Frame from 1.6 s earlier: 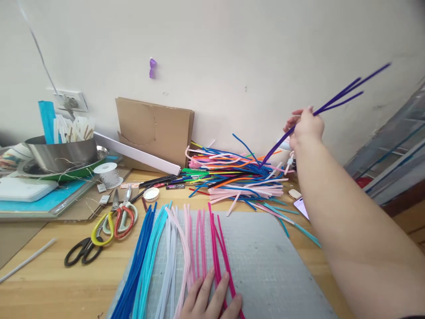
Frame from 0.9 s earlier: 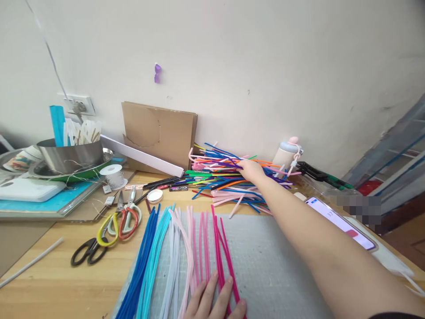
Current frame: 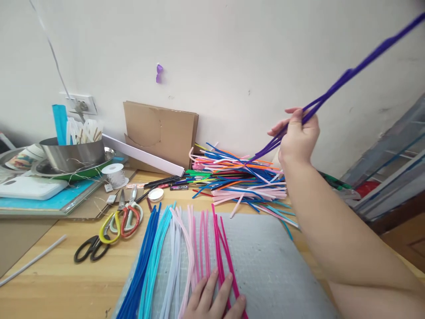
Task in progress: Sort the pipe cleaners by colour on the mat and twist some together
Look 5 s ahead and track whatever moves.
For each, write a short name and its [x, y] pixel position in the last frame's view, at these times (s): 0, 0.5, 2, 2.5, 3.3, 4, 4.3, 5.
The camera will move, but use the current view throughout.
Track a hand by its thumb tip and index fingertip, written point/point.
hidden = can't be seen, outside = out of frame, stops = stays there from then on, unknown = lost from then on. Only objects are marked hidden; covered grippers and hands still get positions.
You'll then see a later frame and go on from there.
bunch of purple pipe cleaners: [320, 101] [287, 282] [255, 273] [255, 273] [255, 273] [255, 273] [255, 279] [249, 275]
right hand: [299, 110]/[286, 113] [257, 252]/[251, 241] [236, 171]/[234, 168] [232, 171]/[232, 169] [276, 108]/[273, 111] [260, 262]/[255, 244] [258, 276]/[255, 254] [261, 265]/[261, 257]

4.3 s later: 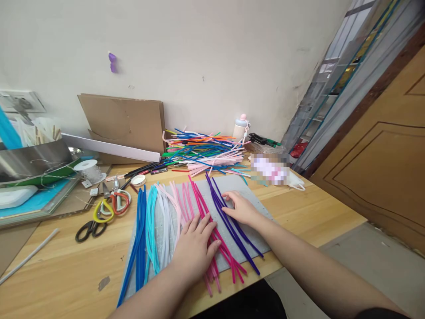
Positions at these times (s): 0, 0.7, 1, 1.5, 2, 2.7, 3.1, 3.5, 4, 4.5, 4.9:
bunch of purple pipe cleaners: [230, 222] [226, 221] [224, 223] [252, 232] [243, 250] [234, 239] [232, 242] [221, 229] [240, 243] [230, 240] [242, 248]
left hand: [220, 241]/[218, 222] [220, 238]/[217, 216] [222, 231]/[217, 213] [225, 205]/[221, 201] [231, 220]/[230, 239] [222, 219]/[220, 214] [223, 220]/[220, 217] [172, 206]/[170, 205] [232, 224]/[230, 228] [227, 224]/[225, 228] [213, 220]/[210, 219]
right hand: [224, 209]/[222, 197] [225, 202]/[226, 198] [211, 202]/[219, 196] [238, 203]/[239, 213] [239, 239]/[237, 249] [236, 242]/[227, 251] [237, 249]/[238, 263] [249, 233]/[253, 243] [236, 233]/[241, 250] [235, 238]/[229, 251] [247, 248]/[239, 266]

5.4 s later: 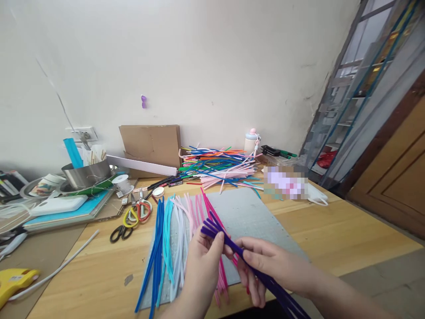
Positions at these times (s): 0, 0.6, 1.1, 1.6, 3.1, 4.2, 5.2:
bunch of purple pipe cleaners: [254, 269] [230, 250] [226, 258] [226, 252] [222, 248] [228, 258] [231, 260]
left hand: [225, 231]/[224, 236] [219, 232]/[217, 242] [200, 227]/[214, 226] [210, 266]/[217, 223] [215, 241]/[215, 244] [223, 249]/[219, 248] [224, 245]/[219, 240]
right hand: [241, 250]/[232, 259] [232, 248]/[237, 267] [224, 262]/[231, 274] [225, 252]/[233, 268] [220, 244]/[224, 260] [222, 248]/[227, 268] [226, 250]/[235, 273]

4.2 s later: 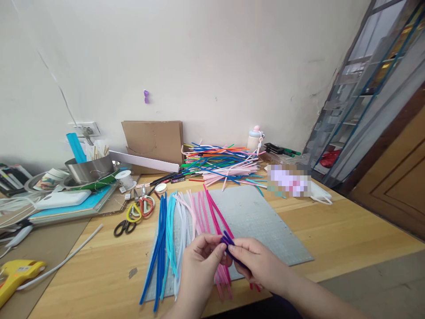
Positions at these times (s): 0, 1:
right hand: [227, 244]/[231, 263] [231, 246]/[239, 268]

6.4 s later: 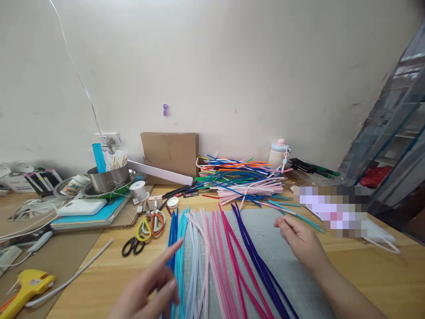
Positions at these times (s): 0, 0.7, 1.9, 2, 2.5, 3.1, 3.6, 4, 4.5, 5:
bunch of pale pink pipe cleaners: [207, 257] [207, 257] [207, 257] [207, 257] [207, 257] [206, 260] [211, 264] [213, 264] [214, 256] [220, 267]
left hand: [180, 265]/[180, 232] [168, 242]/[168, 237] [176, 246]/[176, 245] [173, 251]/[174, 240] [183, 247]/[190, 243] [200, 262]/[207, 253] [198, 261]/[205, 253] [211, 270]/[216, 258] [215, 272]/[218, 271] [229, 300]/[235, 297]
right hand: [279, 220]/[278, 230] [261, 232]/[261, 236] unknown

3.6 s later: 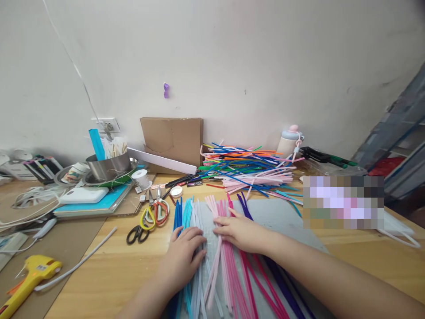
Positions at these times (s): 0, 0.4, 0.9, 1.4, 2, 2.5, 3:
bunch of pale pink pipe cleaners: [216, 253] [219, 254] [220, 244] [225, 255] [223, 252] [222, 239] [222, 250]
left hand: [203, 250]/[210, 242] [217, 260]/[222, 248] [221, 261]/[224, 259] [236, 289]/[241, 284] [217, 232]/[221, 228] [226, 261]/[235, 265] unknown
right hand: [222, 237]/[213, 236] [218, 220]/[207, 219] [213, 223]/[204, 216] [215, 222]/[206, 211] stops

